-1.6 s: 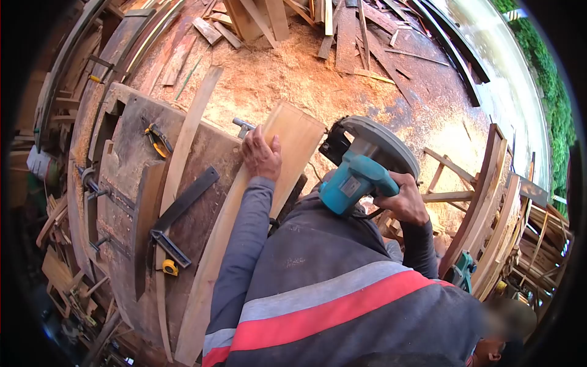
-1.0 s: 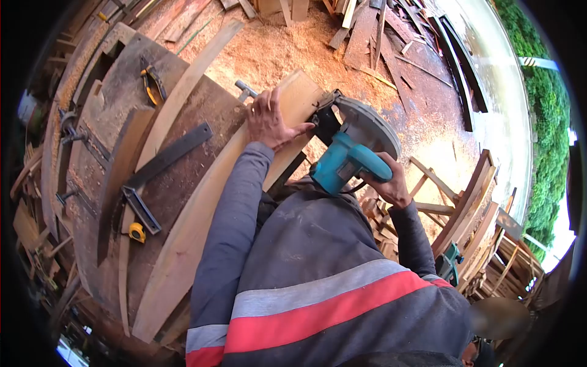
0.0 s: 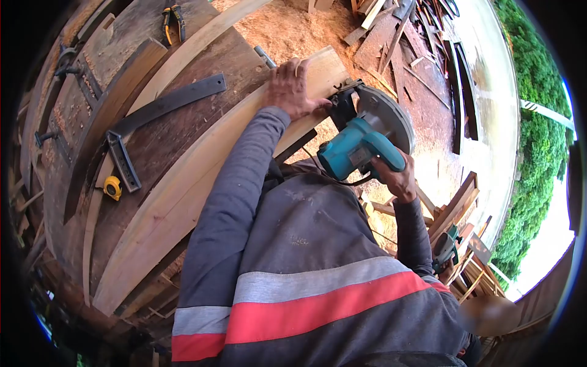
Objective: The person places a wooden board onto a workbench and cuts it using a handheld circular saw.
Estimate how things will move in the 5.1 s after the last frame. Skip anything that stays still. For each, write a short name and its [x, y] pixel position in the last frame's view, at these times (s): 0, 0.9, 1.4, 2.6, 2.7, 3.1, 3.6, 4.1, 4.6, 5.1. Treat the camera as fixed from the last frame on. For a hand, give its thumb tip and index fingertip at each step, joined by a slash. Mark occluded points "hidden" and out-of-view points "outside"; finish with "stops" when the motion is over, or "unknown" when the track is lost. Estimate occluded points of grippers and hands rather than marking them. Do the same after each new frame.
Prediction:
teal handheld circular saw: [364, 136] [362, 132] [361, 131] [360, 127] [358, 125] [356, 120] [352, 114] [349, 110] [345, 104] [342, 99]
left hand: [327, 106]/[307, 58] [328, 102]/[305, 58] [326, 100]/[306, 58] [322, 98]/[305, 68] [321, 98]/[304, 73] [317, 94]/[302, 79] [314, 91]/[301, 78] [314, 90]/[300, 77] [313, 88]/[299, 73] [308, 83]/[296, 73]
right hand: [374, 161]/[376, 153] [373, 158]/[375, 149] [371, 157]/[373, 148] [372, 156]/[374, 150] [371, 156]/[374, 151] [370, 149]/[373, 145] [368, 143]/[370, 138] [365, 138]/[367, 133] [360, 131]/[366, 129] [359, 125]/[362, 122]

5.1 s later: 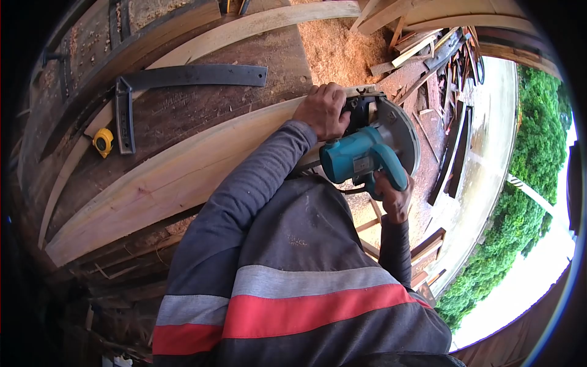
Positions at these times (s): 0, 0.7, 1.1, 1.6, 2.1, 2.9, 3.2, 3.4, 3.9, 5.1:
teal handheld circular saw: [371, 144] [372, 135] [372, 129] [373, 119] [373, 113] [379, 97] [384, 103] [378, 108] stops
long wide pale wooden board: [188, 167] [192, 155] stops
left hand: [345, 115]/[339, 101] [343, 100]/[335, 95] [344, 94]/[337, 82] [347, 93]/[332, 61] [348, 92]/[330, 56] [341, 84]/[327, 54] [339, 91]/[332, 63] [326, 86]/[326, 71] [320, 85]/[324, 78] [322, 88]/[323, 84]
right hand: [377, 174]/[380, 171] [377, 165]/[380, 160] [377, 160]/[380, 151] [376, 150]/[379, 140] [374, 146]/[379, 137] [377, 129]/[382, 120] [385, 126]/[389, 121] [384, 130]/[388, 127] [385, 141]/[385, 131] [381, 145]/[379, 130]

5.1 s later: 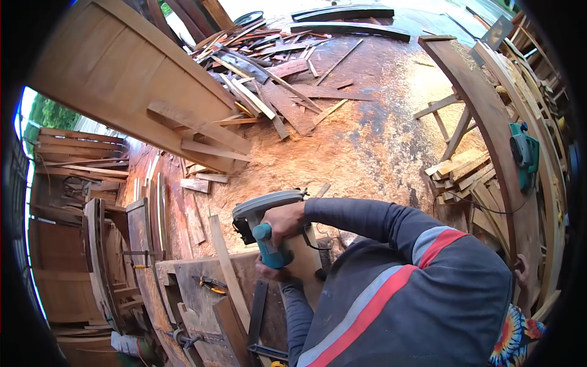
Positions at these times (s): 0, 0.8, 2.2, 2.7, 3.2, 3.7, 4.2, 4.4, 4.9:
teal handheld circular saw: [267, 228] [265, 228] [215, 183] [156, 251] [172, 305] [187, 317] [203, 328] stops
left hand: [259, 263]/[262, 252] [258, 263]/[261, 252] [282, 285]/[275, 287] [286, 279]/[277, 283] [283, 285]/[276, 287] [286, 281]/[276, 283] [284, 287]/[272, 291] [304, 314]/[291, 322] [337, 346]/[325, 348]
right hand: [278, 245]/[272, 240] [278, 244]/[272, 240] [229, 179]/[223, 179] [162, 252]/[160, 257] [186, 310]/[188, 314] [203, 326]/[205, 332] [214, 333]/[216, 343] [216, 332]/[218, 344] outside

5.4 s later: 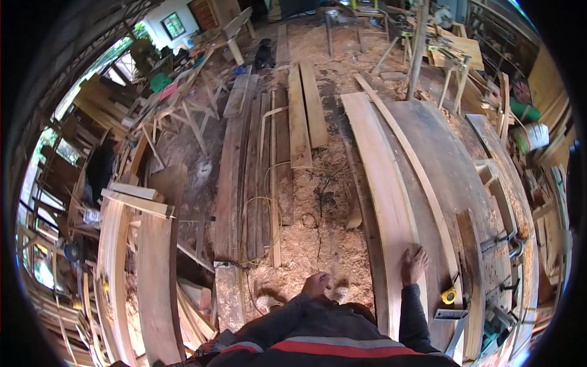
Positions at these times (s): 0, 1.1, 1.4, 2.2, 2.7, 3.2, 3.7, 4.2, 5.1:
long wide pale wooden board: [393, 211] [379, 270] [365, 271] [347, 255] [332, 224] [420, 115] [446, 262] [387, 270] [382, 280]
left hand: [331, 276]/[333, 278] [371, 181]/[370, 193] [359, 180]/[360, 184] [328, 154]/[328, 158] [324, 147]/[325, 152] [338, 138]/[342, 143] [341, 121]/[346, 122] [371, 177]/[371, 167] [424, 204]/[421, 195]
right hand: [409, 251]/[422, 247] [419, 226]/[417, 233] [402, 215]/[400, 224] [329, 157]/[344, 167] [316, 140]/[325, 148] [333, 102]/[349, 113] [353, 185]/[364, 178] [372, 247]/[366, 234] [387, 273]/[366, 267]

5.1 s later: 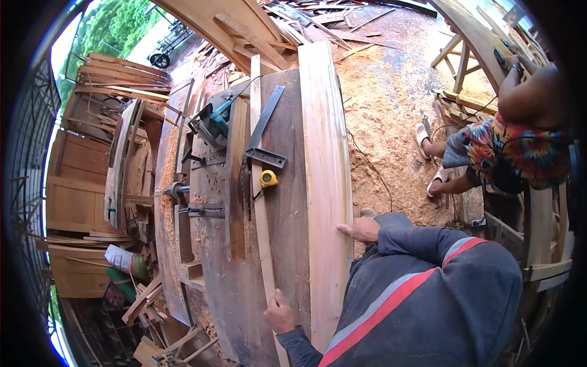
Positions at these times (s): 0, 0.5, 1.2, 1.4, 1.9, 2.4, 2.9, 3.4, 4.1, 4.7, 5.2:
teal handheld circular saw: [210, 124] [210, 124] [210, 124] [210, 124] [210, 124] [210, 124] [210, 124] [211, 128] [207, 50] [319, 20] [308, 9]
long wide pale wooden board: [328, 206] [328, 217] [321, 169] [324, 152] [320, 148] [317, 161] [314, 170] [305, 153] [306, 135] [298, 95] [295, 84]
left hand: [285, 291]/[285, 298] [323, 261]/[307, 261] [306, 259]/[295, 266] [323, 191]/[308, 192] [319, 127]/[301, 127] [307, 128]/[298, 131] [300, 128]/[298, 132] [292, 135]/[291, 140] [294, 133]/[293, 138] [287, 94]/[279, 97] [290, 56]/[281, 59]
right hand: [339, 228]/[359, 235] [391, 232]/[399, 235] [402, 165]/[399, 164] [406, 137]/[405, 140] [419, 130]/[421, 132] [298, 57]/[290, 52] [230, 138]/[230, 139] [231, 146]/[231, 142] [230, 38]/[228, 39] [331, 25]/[333, 26] [332, 17]/[331, 17]

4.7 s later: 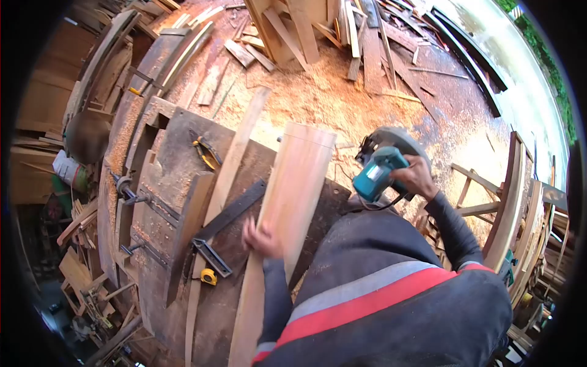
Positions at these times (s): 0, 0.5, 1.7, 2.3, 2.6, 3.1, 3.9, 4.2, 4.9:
teal handheld circular saw: [387, 165] [392, 153] [362, 181] [361, 183] [359, 183] [356, 184] stops
long wide pale wooden board: [273, 239] [276, 238] [268, 262] stops
left hand: [263, 224]/[252, 221] [307, 150]/[291, 144] [335, 165]/[302, 154] [333, 164]/[305, 157] [332, 165]/[306, 159] [330, 165]/[306, 160] [327, 164]/[303, 156] [327, 163]/[303, 157] [325, 163]/[306, 162]
right hand: [394, 174]/[395, 170] [406, 188]/[406, 178] [386, 193]/[386, 187] [383, 196]/[383, 189] [382, 194]/[382, 187] [380, 195]/[380, 188] stops

